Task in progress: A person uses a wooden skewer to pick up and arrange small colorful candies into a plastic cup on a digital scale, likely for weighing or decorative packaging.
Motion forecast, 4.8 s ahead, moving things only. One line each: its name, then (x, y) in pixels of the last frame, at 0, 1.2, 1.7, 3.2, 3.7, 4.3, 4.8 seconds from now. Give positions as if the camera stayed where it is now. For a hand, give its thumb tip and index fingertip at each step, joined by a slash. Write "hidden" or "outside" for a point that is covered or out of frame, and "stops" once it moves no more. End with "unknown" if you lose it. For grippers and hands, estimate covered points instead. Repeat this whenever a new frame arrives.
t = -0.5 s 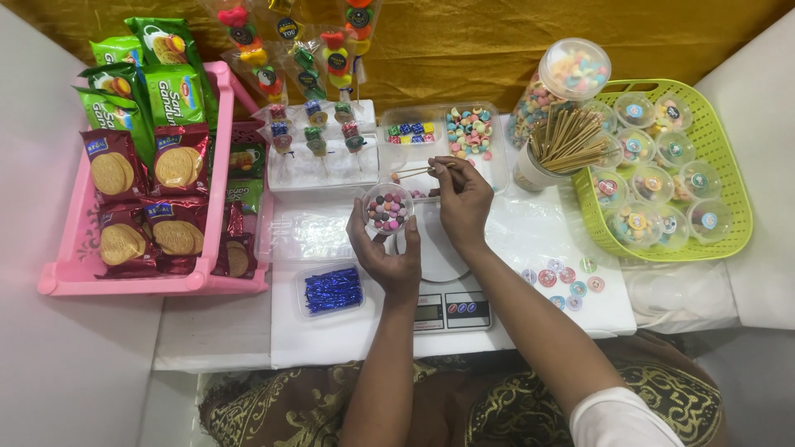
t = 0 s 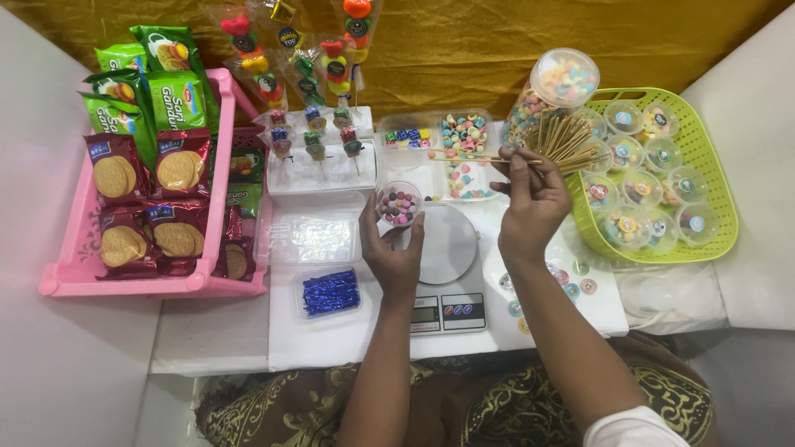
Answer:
small clear plastic cup of candies: (399, 205) (385, 209) (388, 208) (391, 208) (401, 213) (447, 225) (454, 228)
wooden skewer tongs: (478, 156) (435, 175) (454, 167) (465, 162) (432, 178) (398, 193) (398, 193)
left hand: (422, 218)/(373, 195) (412, 221)/(355, 203) (413, 221)/(358, 203) (417, 219)/(363, 200) (427, 226)/(370, 203) (466, 248)/(415, 204) (441, 198)/(450, 205)
right hand: (517, 158)/(516, 152) (459, 168)/(455, 164) (475, 164)/(471, 159) (489, 161)/(487, 154) (412, 216)/(400, 208) (467, 225)/(456, 209) (461, 230)/(469, 196)

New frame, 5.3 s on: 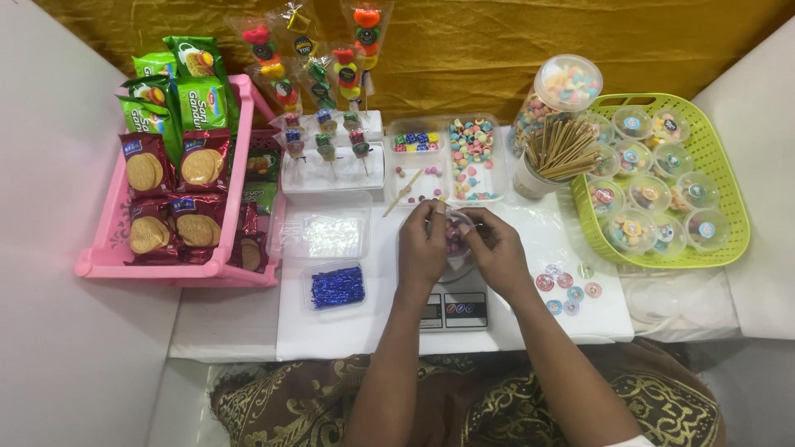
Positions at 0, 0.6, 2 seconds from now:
small clear plastic cup of candies: (456, 236) (457, 244) (459, 254)
left hand: (442, 205)/(451, 217) (451, 215)/(464, 215) (451, 227)/(459, 214)
right hand: (462, 226)/(454, 214) (461, 219)/(458, 239) (460, 228)/(459, 246)

